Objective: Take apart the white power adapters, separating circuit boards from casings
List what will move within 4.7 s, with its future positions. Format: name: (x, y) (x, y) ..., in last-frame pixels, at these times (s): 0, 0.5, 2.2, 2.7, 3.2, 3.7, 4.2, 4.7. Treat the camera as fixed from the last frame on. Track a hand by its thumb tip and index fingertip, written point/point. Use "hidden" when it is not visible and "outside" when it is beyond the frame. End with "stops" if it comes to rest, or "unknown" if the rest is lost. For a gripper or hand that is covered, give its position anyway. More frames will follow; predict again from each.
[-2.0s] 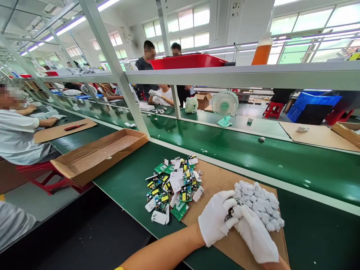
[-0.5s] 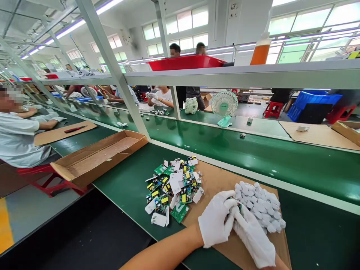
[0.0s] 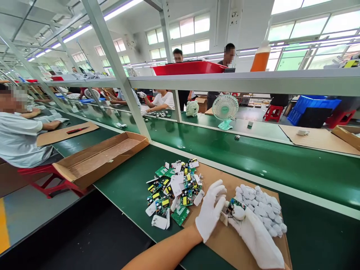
green circuit board with wired white plug plate: (233, 209) (233, 208) (235, 205) (225, 192) (234, 204) (237, 213) (241, 215) (243, 221)
left hand: (223, 200)/(223, 187) (237, 211)/(239, 202) (242, 215)/(234, 197) (222, 185)/(225, 192) (230, 190)/(235, 198) (234, 204)/(246, 202) (238, 212)/(243, 207) (239, 210)/(251, 224)
right hand: (241, 206)/(237, 199) (244, 206)/(232, 203) (244, 208)/(244, 193) (247, 212)/(236, 198) (249, 207)/(246, 206) (242, 213)/(239, 208) (239, 215)/(236, 197) (240, 215)/(235, 205)

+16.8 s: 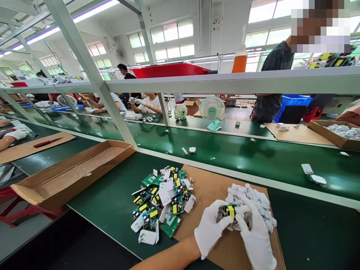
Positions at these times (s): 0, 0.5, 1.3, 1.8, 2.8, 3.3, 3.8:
green circuit board with yellow transformer and white plug plate: (229, 213) (227, 212) (229, 211) (234, 215) (230, 222) (230, 223) (226, 221)
left hand: (234, 219)/(230, 210) (231, 217)/(229, 208) (231, 216)/(230, 200) (242, 240)/(238, 198) (241, 247)/(241, 212) (240, 244)/(240, 211) (238, 245)/(238, 214)
right hand: (238, 212)/(238, 201) (237, 213)/(234, 207) (239, 213)/(234, 210) (238, 211)/(232, 205) (238, 218)/(236, 210) (240, 220)/(237, 212) unknown

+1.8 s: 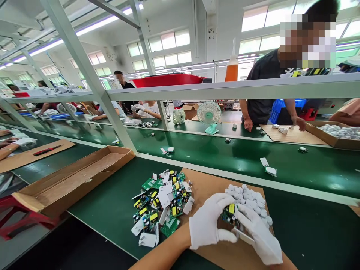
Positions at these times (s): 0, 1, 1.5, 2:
green circuit board with yellow transformer and white plug plate: (230, 214) (227, 221) (227, 222) (223, 220)
left hand: (238, 237)/(234, 198) (237, 244)/(237, 211) (236, 241)/(236, 209) (234, 243)/(234, 213)
right hand: (234, 211)/(229, 205) (235, 217)/(233, 210) (237, 219)/(235, 212) unknown

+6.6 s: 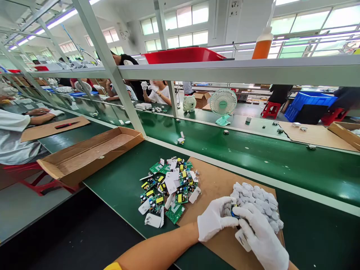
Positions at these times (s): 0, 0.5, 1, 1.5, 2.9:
left hand: (243, 226)/(241, 204) (244, 231)/(239, 203) (244, 229)/(238, 196) (243, 231)/(239, 196) (243, 227)/(241, 206)
right hand: (240, 217)/(233, 209) (241, 218)/(235, 215) (243, 214)/(242, 211) (243, 216)/(242, 205) (243, 212)/(240, 202)

